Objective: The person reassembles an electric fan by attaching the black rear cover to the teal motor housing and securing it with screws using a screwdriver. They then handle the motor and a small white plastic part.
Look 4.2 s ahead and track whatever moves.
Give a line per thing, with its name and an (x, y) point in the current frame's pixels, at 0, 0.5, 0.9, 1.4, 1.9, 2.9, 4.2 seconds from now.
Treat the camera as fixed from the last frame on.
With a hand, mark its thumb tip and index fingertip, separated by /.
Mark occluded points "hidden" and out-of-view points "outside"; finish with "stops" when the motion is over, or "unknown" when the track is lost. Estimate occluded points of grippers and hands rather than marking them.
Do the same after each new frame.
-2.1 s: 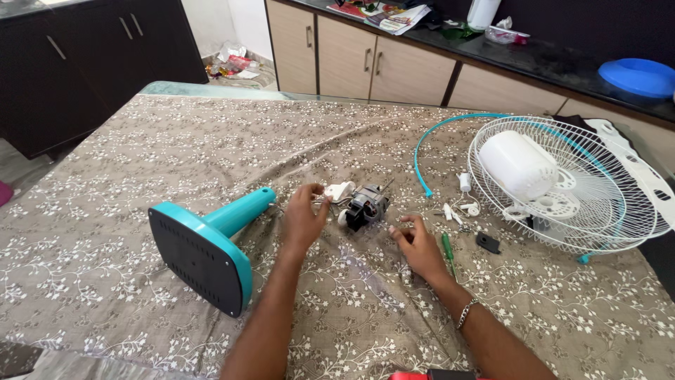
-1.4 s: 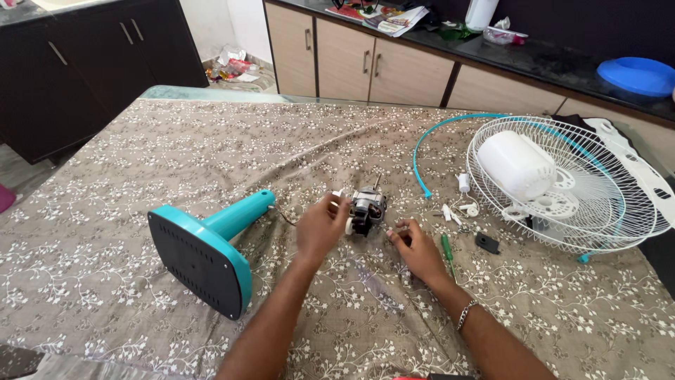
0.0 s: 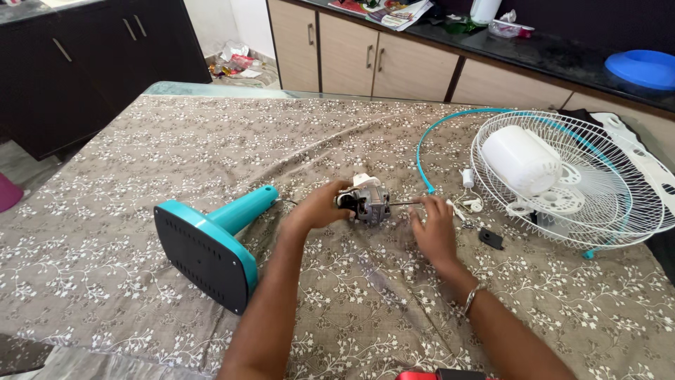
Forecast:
small black plastic cover: (490, 239) (490, 239) (490, 239) (490, 239) (460, 234) (400, 224) (399, 227)
left hand: (349, 217)/(350, 184) (348, 232)/(349, 196) (347, 234)/(350, 201) (363, 231)/(358, 195) (359, 209)/(346, 190) (343, 199)/(336, 199) (409, 224)/(410, 215)
right hand: (410, 210)/(416, 200) (399, 200)/(406, 183) (373, 224)/(394, 205) (374, 216)/(386, 191) (456, 223)/(461, 214) (401, 212)/(397, 211) (457, 217)/(462, 211)

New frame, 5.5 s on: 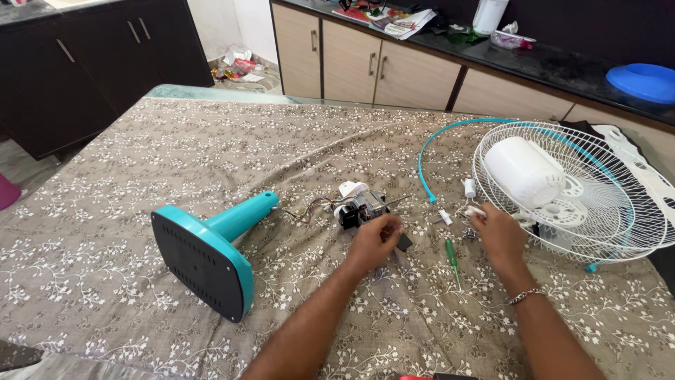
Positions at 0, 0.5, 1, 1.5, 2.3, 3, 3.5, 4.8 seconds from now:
white plastic shaft pin: (478, 211) (412, 218) (396, 224) (390, 230) (383, 235) (387, 233) (380, 228) (360, 227)
small white plastic gear: hidden (381, 223) (367, 218) (375, 227) (385, 235) (389, 232) (385, 229) (358, 224)
left hand: (401, 232)/(400, 223) (383, 235)/(387, 216) (371, 227)/(369, 209) (375, 234)/(374, 221) (387, 244)/(384, 231) (380, 240)/(375, 226) (339, 222)/(344, 208) (337, 226)/(344, 211)
right hand: (472, 213)/(479, 217) (402, 223)/(401, 233) (400, 232)/(401, 225) (401, 235)/(397, 227) (411, 233)/(398, 249) (398, 238)/(396, 231) (396, 238)/(392, 233) (366, 238)/(366, 228)

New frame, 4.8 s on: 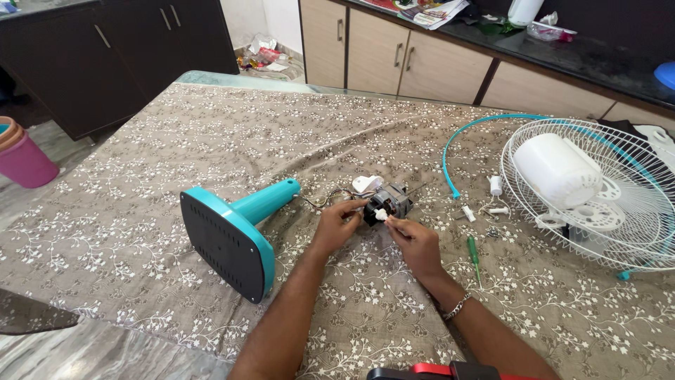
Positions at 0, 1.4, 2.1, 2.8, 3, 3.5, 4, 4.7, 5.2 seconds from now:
small black plastic cover: (421, 236) (421, 236) (421, 236) (421, 236) (420, 234) (413, 215) (377, 221) (369, 214) (370, 211)
white plastic shaft pin: (384, 216) (377, 215) stops
right hand: (389, 228)/(389, 218) (378, 224)/(385, 219) (407, 224)/(412, 225) (439, 228)/(444, 226) (419, 237)/(429, 223) (415, 223)/(411, 209) (382, 224)/(380, 214) (399, 200)/(422, 193) (412, 197)/(407, 191)

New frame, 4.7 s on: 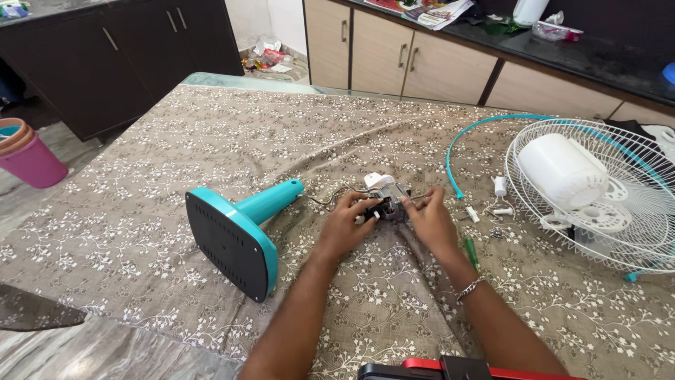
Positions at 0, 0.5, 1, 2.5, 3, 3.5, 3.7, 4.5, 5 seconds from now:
right hand: (403, 200)/(426, 193) (416, 197)/(411, 191) (425, 197)/(422, 194) (395, 213)/(390, 197) (394, 211)/(391, 200) (396, 210)/(390, 200) (395, 211)/(393, 195) (500, 236)/(504, 223) (502, 238)/(495, 230)

